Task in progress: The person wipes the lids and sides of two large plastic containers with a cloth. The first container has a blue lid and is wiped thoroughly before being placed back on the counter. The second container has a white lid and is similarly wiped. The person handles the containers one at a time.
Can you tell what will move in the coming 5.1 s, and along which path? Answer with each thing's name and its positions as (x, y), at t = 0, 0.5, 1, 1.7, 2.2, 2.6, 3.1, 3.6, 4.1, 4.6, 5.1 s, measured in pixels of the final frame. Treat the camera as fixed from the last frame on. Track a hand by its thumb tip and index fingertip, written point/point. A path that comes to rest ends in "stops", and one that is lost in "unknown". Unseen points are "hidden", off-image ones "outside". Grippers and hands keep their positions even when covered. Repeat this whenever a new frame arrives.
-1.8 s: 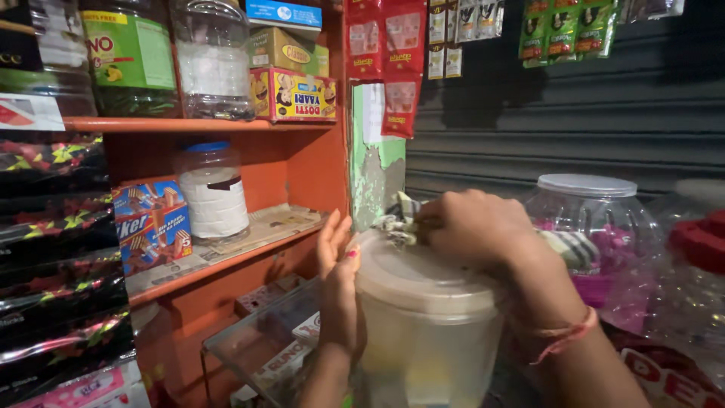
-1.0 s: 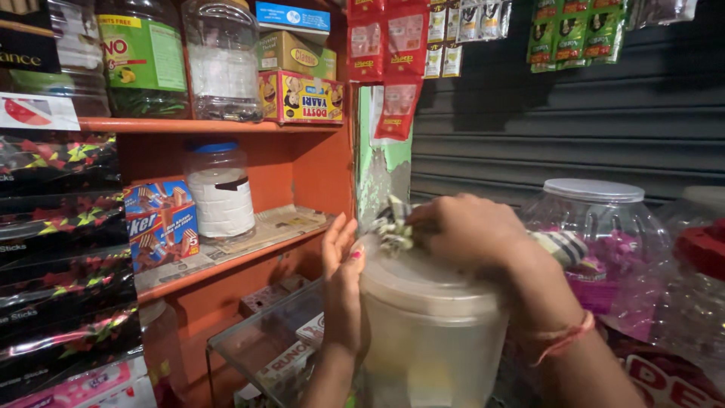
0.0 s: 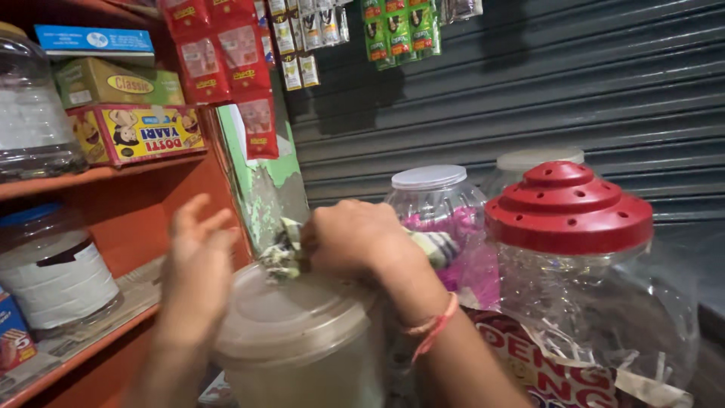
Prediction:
checkered cloth: (351, 249) (312, 282) (343, 244) (328, 249) (322, 286) (325, 248) (315, 290) (371, 241) (321, 252) (327, 274) (312, 268)
translucent plastic container with white lid: (301, 354) (304, 357) (290, 356) (292, 359) (294, 362) (289, 354) (292, 367) (289, 350) (287, 357) (280, 356) (286, 363)
left hand: (224, 234)/(203, 201) (229, 231)/(214, 214) (224, 218)/(217, 214) (215, 219)/(212, 217) (223, 230)/(236, 234) (221, 232)/(225, 229) (213, 217)/(229, 229) (215, 216)/(229, 227) (210, 209)/(236, 229) (200, 204)/(225, 231) (198, 208)/(229, 227)
right hand: (310, 262)/(307, 250) (271, 307)/(245, 292) (294, 265)/(294, 256) (273, 271)/(261, 254) (283, 302)/(260, 296) (270, 271)/(266, 253) (276, 308)/(238, 303) (320, 255)/(330, 248) (286, 278)/(258, 265) (319, 284)/(301, 268) (258, 302)/(237, 292)

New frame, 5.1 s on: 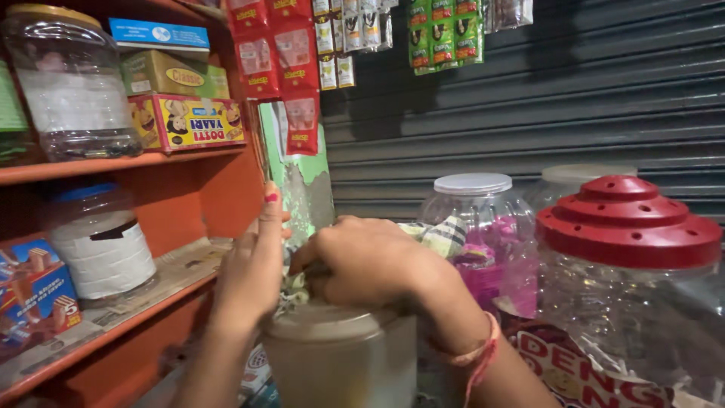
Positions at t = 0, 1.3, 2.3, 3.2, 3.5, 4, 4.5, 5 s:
checkered cloth: (368, 263) (403, 257) (383, 246) (377, 244) (368, 252) (381, 249) (381, 250) (380, 261)
right hand: (317, 290)/(296, 279) (365, 269)/(352, 256) (339, 257)/(328, 250) (323, 258)/(314, 251) (305, 281)/(281, 268) (335, 259)/(329, 254) (298, 283)/(295, 280) (343, 272)/(329, 256)

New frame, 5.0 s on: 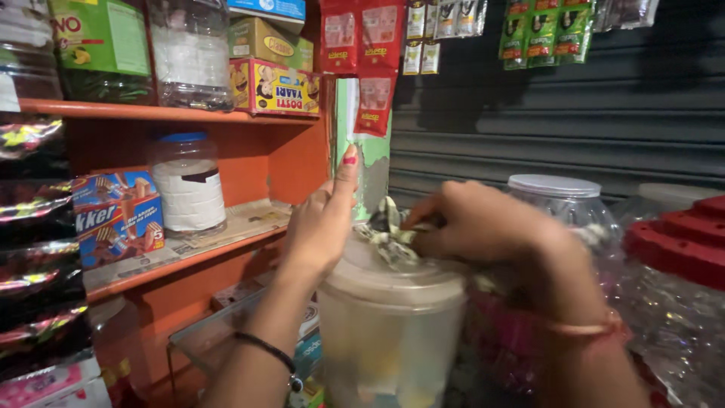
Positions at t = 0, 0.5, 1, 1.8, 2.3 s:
right hand: (410, 247)/(396, 230) (385, 267)/(362, 253) (399, 240)/(384, 219) (411, 237)/(399, 219) (379, 259)/(351, 245)

